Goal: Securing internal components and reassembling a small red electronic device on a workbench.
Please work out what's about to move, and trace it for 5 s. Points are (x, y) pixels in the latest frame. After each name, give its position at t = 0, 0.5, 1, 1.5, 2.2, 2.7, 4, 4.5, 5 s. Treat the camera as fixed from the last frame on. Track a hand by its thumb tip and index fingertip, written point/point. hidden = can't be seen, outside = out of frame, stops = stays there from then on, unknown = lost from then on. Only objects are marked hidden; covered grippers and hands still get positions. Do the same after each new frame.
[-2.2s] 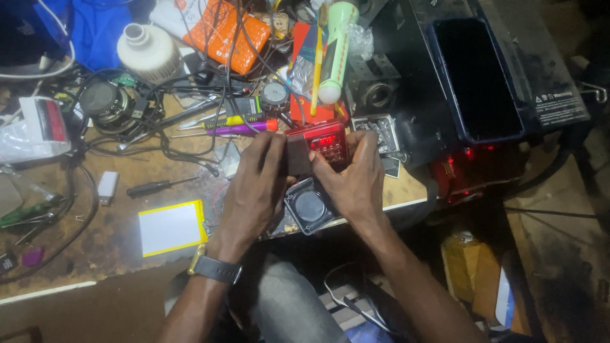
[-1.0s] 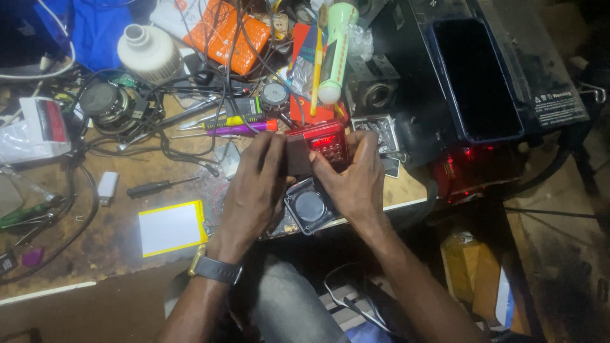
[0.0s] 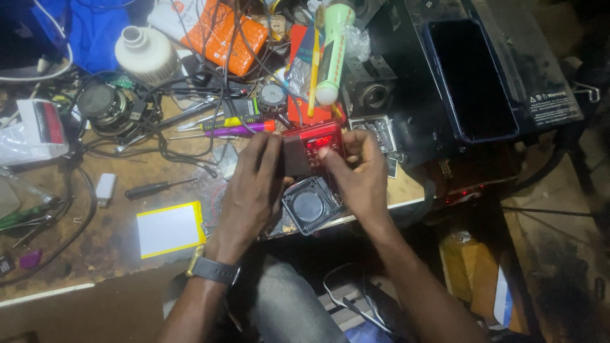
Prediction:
right hand: (314, 154)/(339, 143) (329, 146)/(339, 140) (342, 145)/(345, 137) (352, 140)/(342, 136) (333, 169)/(328, 170) (317, 180)/(316, 180) (330, 171)/(324, 173) (313, 175)/(312, 177) (348, 157)/(341, 160)

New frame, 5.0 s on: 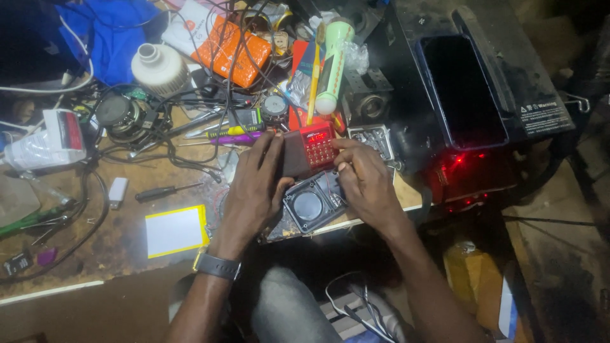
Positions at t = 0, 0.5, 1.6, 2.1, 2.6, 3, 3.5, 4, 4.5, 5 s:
right hand: (344, 164)/(338, 167) (338, 165)/(333, 170) (344, 156)/(338, 159) (343, 162)/(337, 167) (341, 159)/(335, 163) (329, 168)/(325, 171) (349, 153)/(341, 157) (357, 150)/(345, 151) (348, 155)/(339, 157) (349, 170)/(341, 168)

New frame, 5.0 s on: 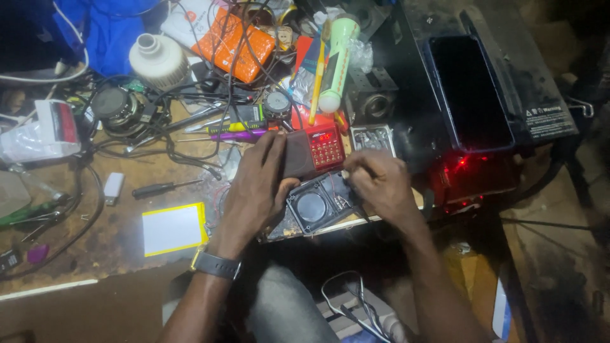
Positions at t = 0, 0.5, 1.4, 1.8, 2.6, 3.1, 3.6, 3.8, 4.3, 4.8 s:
right hand: (354, 168)/(346, 166) (353, 173)/(342, 171) (337, 145)/(333, 140) (338, 145)/(337, 141) stops

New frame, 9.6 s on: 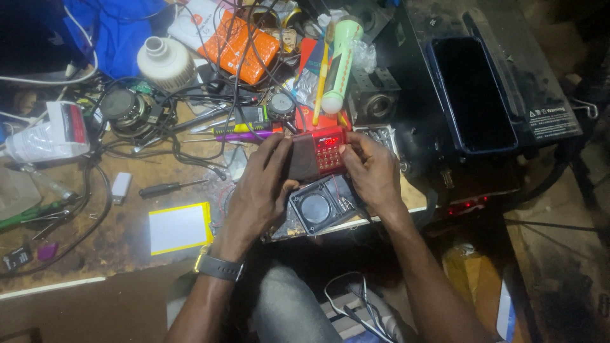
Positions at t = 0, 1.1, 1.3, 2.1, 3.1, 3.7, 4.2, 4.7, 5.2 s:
right hand: (343, 147)/(338, 136) (336, 152)/(341, 139) (333, 155)/(343, 142) (328, 154)/(340, 144) (330, 154)/(341, 144) (328, 154)/(341, 144) (330, 154)/(341, 143) (336, 150)/(341, 141) (335, 151)/(342, 141)

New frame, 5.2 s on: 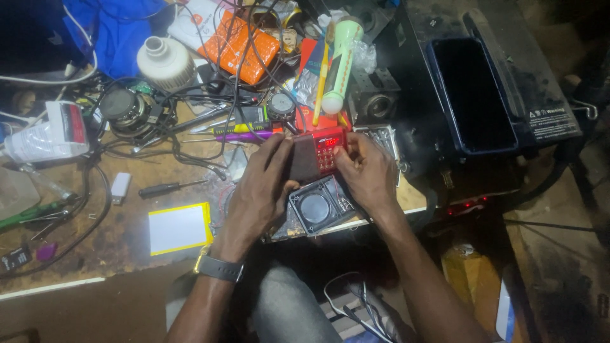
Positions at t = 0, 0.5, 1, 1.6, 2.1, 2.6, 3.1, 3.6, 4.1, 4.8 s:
right hand: (336, 151)/(343, 141) (335, 149)/(343, 141) (335, 151)/(342, 141) (347, 147)/(338, 138) (346, 149)/(338, 138) (348, 147)/(339, 137) (348, 147)/(341, 135) (348, 148)/(342, 136) (348, 160)/(348, 135) (348, 162)/(350, 135)

